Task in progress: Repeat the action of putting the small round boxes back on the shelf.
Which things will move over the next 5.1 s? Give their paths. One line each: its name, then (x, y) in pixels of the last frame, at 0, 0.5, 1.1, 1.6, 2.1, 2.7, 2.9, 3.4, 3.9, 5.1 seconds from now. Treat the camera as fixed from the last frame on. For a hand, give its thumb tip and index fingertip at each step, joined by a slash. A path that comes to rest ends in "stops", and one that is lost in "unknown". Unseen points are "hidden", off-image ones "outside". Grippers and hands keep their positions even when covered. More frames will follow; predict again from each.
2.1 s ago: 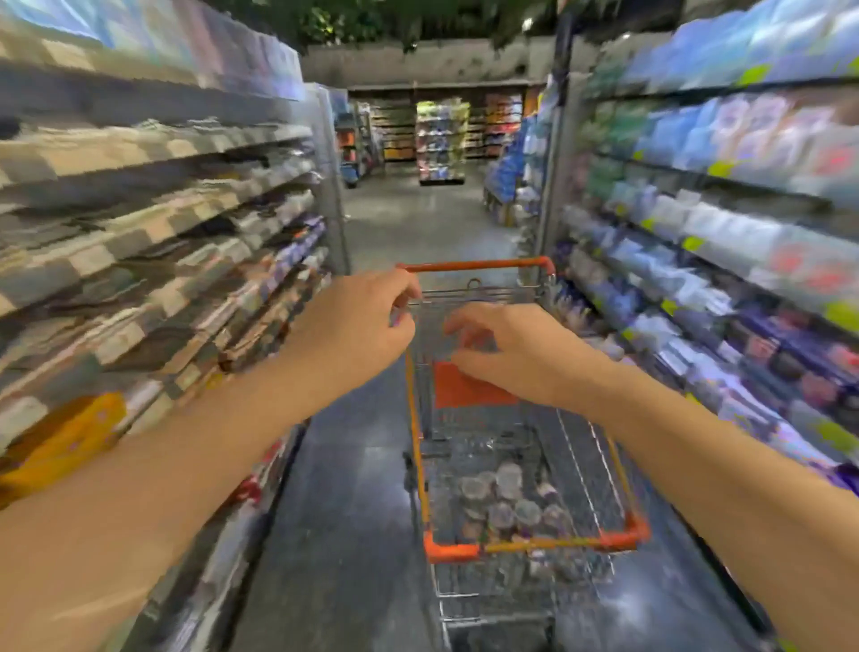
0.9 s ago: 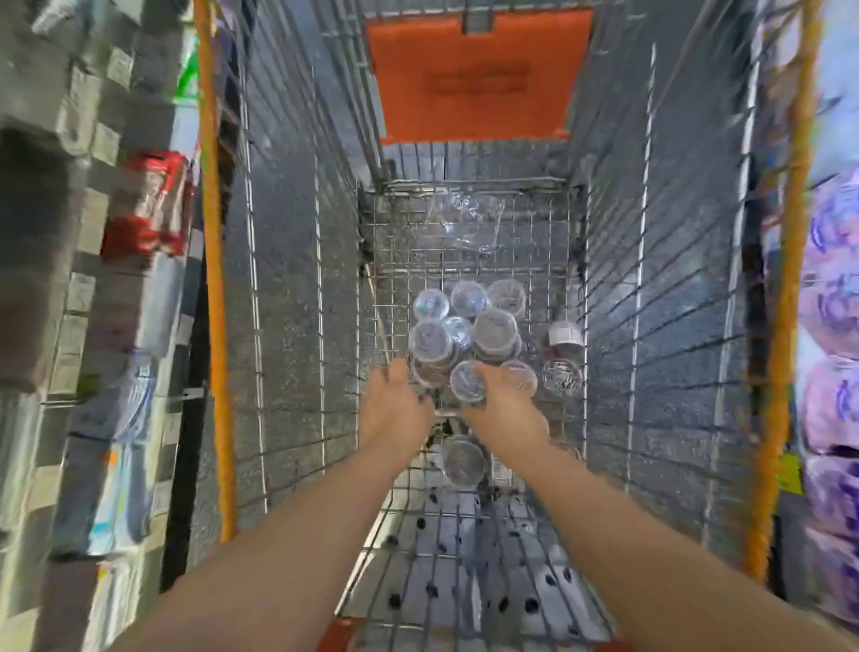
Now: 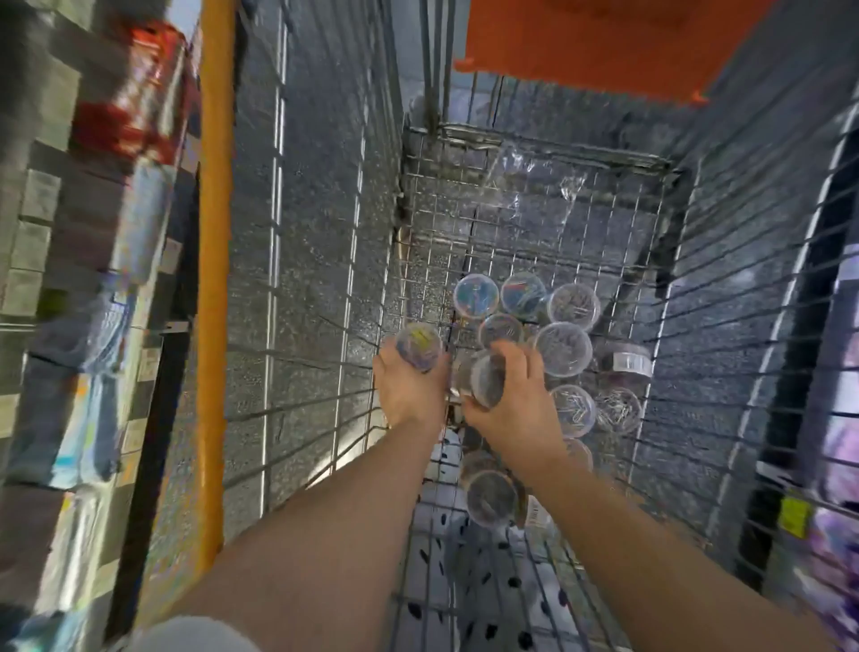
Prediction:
round clear box of yellow and mixed-color paper clips: (419, 347) (413, 322) (415, 326) (418, 331) (470, 300) hidden hidden hidden hidden hidden
round clear box of blue paper clips: (475, 296) (475, 296) (475, 296) (471, 298) (536, 303) hidden hidden hidden hidden hidden
round clear box of silver paper clips: (486, 379) (450, 436) (471, 431) (488, 427) (488, 427) hidden hidden hidden hidden hidden
left hand: (448, 352)/(402, 339) (445, 327)/(400, 316) (447, 331)/(398, 318) (442, 337)/(387, 318) (506, 320)/(448, 278) unknown
right hand: (462, 397)/(489, 339) (435, 461)/(457, 411) (455, 359)/(448, 345) (470, 314)/(476, 262) (517, 325)/(534, 264) unknown

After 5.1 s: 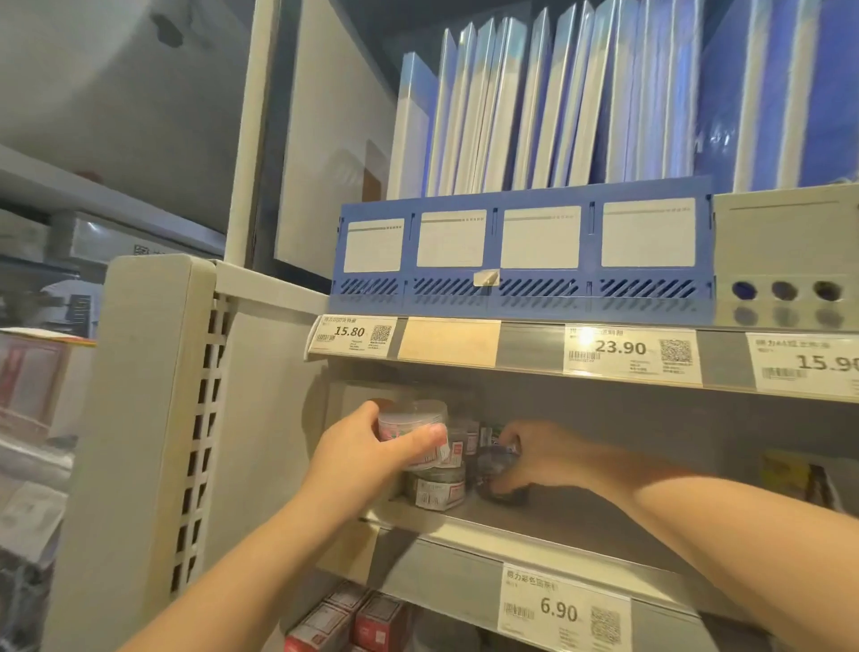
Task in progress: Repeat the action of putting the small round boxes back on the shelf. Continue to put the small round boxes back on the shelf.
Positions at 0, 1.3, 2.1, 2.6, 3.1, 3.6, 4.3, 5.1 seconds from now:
round clear box of yellow and mixed-color paper clips: (412, 433) (442, 444) (469, 486) (510, 553) stops
round clear box of blue paper clips: (499, 464) (504, 442) (516, 459) stops
left hand: (450, 427)/(404, 433) (466, 447)/(473, 437) (503, 456)/(509, 451) outside unknown
right hand: (488, 486)/(496, 452) (490, 428)/(502, 426) (569, 445)/(569, 440) outside unknown

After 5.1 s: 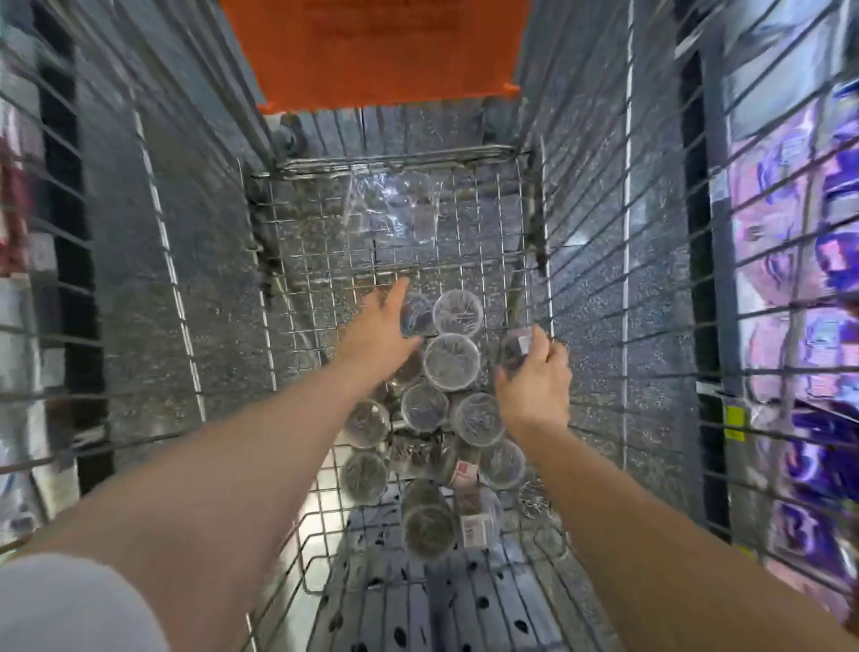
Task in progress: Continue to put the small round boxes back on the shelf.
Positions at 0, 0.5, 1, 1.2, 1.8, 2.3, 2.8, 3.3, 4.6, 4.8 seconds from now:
round clear box of multicolored paper clips: (413, 315) (402, 304) (425, 235) (505, 275) hidden hidden hidden hidden hidden hidden
round clear labeled box of colored paper clips: (521, 348) (514, 360) (587, 339) (839, 538) hidden hidden hidden hidden hidden hidden
left hand: (426, 334)/(403, 270) (423, 329)/(405, 279) (463, 304)/(423, 173) (681, 524)/(514, 232) unknown
right hand: (502, 364)/(539, 328) (501, 374)/(531, 335) (543, 372)/(630, 313) (679, 535)/outside unknown

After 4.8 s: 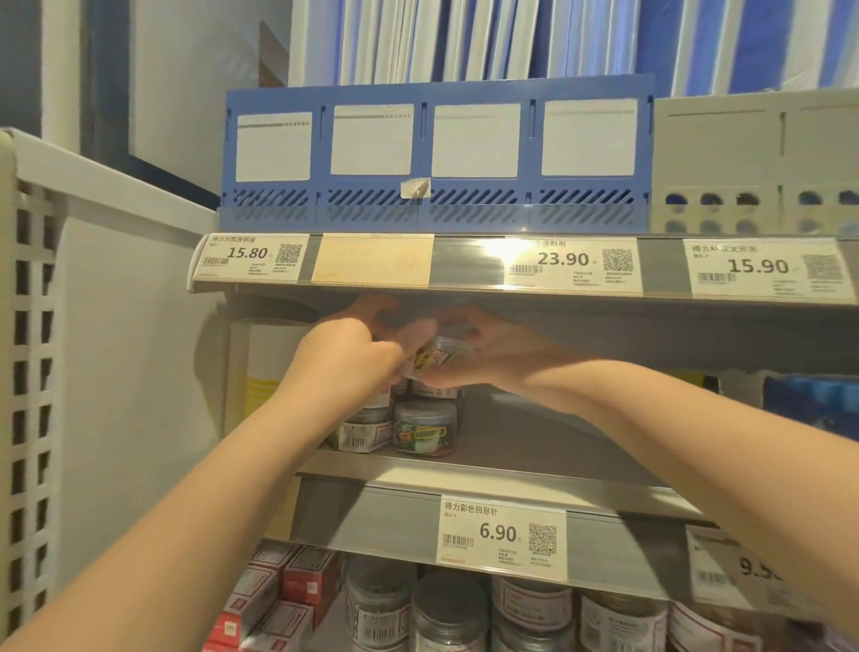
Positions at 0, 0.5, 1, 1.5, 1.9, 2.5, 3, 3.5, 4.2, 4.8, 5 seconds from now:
round clear labeled box of colored paper clips: (440, 358) (417, 388) (453, 412) (528, 461) hidden hidden hidden hidden hidden hidden hidden
left hand: (431, 319)/(404, 305) (373, 317)/(379, 319) (455, 358)/(471, 365) unknown
right hand: (415, 373)/(422, 318) (408, 402)/(425, 359) (467, 383)/(476, 357) outside unknown

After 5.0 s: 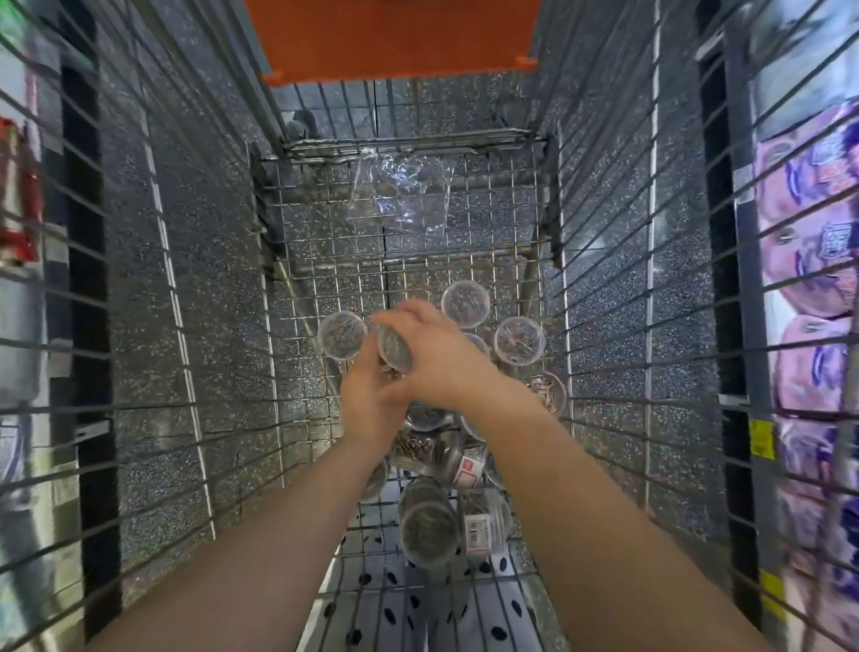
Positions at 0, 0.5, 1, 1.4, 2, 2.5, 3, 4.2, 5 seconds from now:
round clear box of silver pins: (403, 344) (414, 323) (425, 340) stops
round clear box of metal clips: (429, 531) (429, 531) (429, 531) (382, 526) (313, 520) (304, 519) (304, 519) hidden hidden
left hand: (396, 366)/(390, 336) (391, 382)/(355, 346) (455, 475)/(445, 426) (511, 541)/(494, 487) (421, 517)/(402, 462) (448, 519)/(440, 473) (463, 520)/(469, 484) unknown
right hand: (378, 392)/(369, 306) (399, 341)/(393, 293) (544, 380)/(550, 354) (504, 479)/(502, 490) (503, 492)/(509, 430) (483, 527)/(489, 464) (472, 531)/(477, 486) unknown

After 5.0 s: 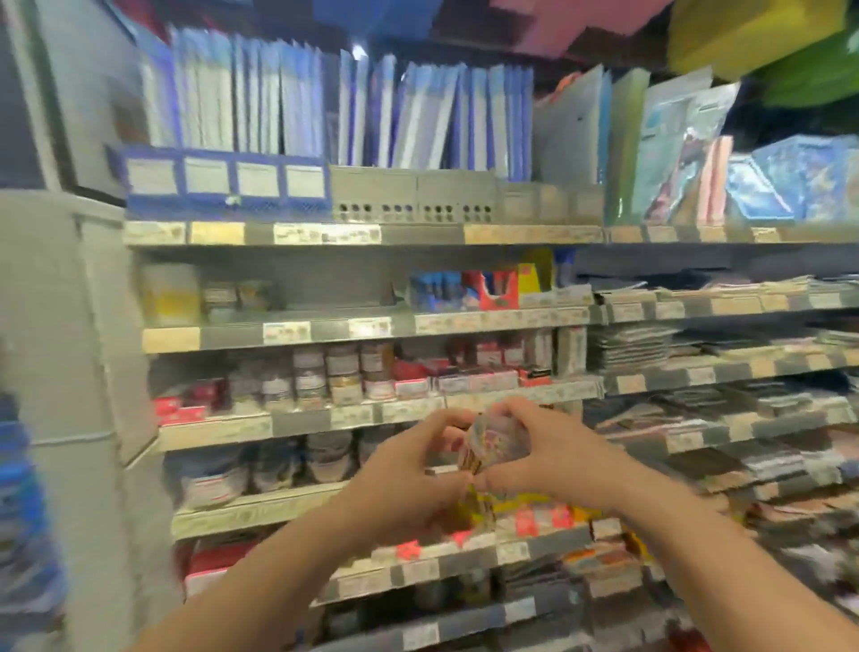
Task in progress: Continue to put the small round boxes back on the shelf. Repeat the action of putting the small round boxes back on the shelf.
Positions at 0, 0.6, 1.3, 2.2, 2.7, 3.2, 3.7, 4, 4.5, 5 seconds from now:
round clear box of bright assorted paper clips: (494, 445) (246, 308) (224, 301) (216, 306) (212, 305) hidden hidden hidden hidden hidden
left hand: (478, 472)/(488, 418) (253, 334)/(254, 299) (203, 303)/(212, 294) (199, 297)/(207, 289) (261, 313)/(272, 303) (474, 377)/(491, 365) outside outside outside outside
right hand: (464, 477)/(473, 419) (235, 324)/(248, 288) (213, 311)/(215, 288) (214, 297)/(239, 296) (267, 306)/(278, 307) (476, 383)/(487, 386) outside outside outside outside

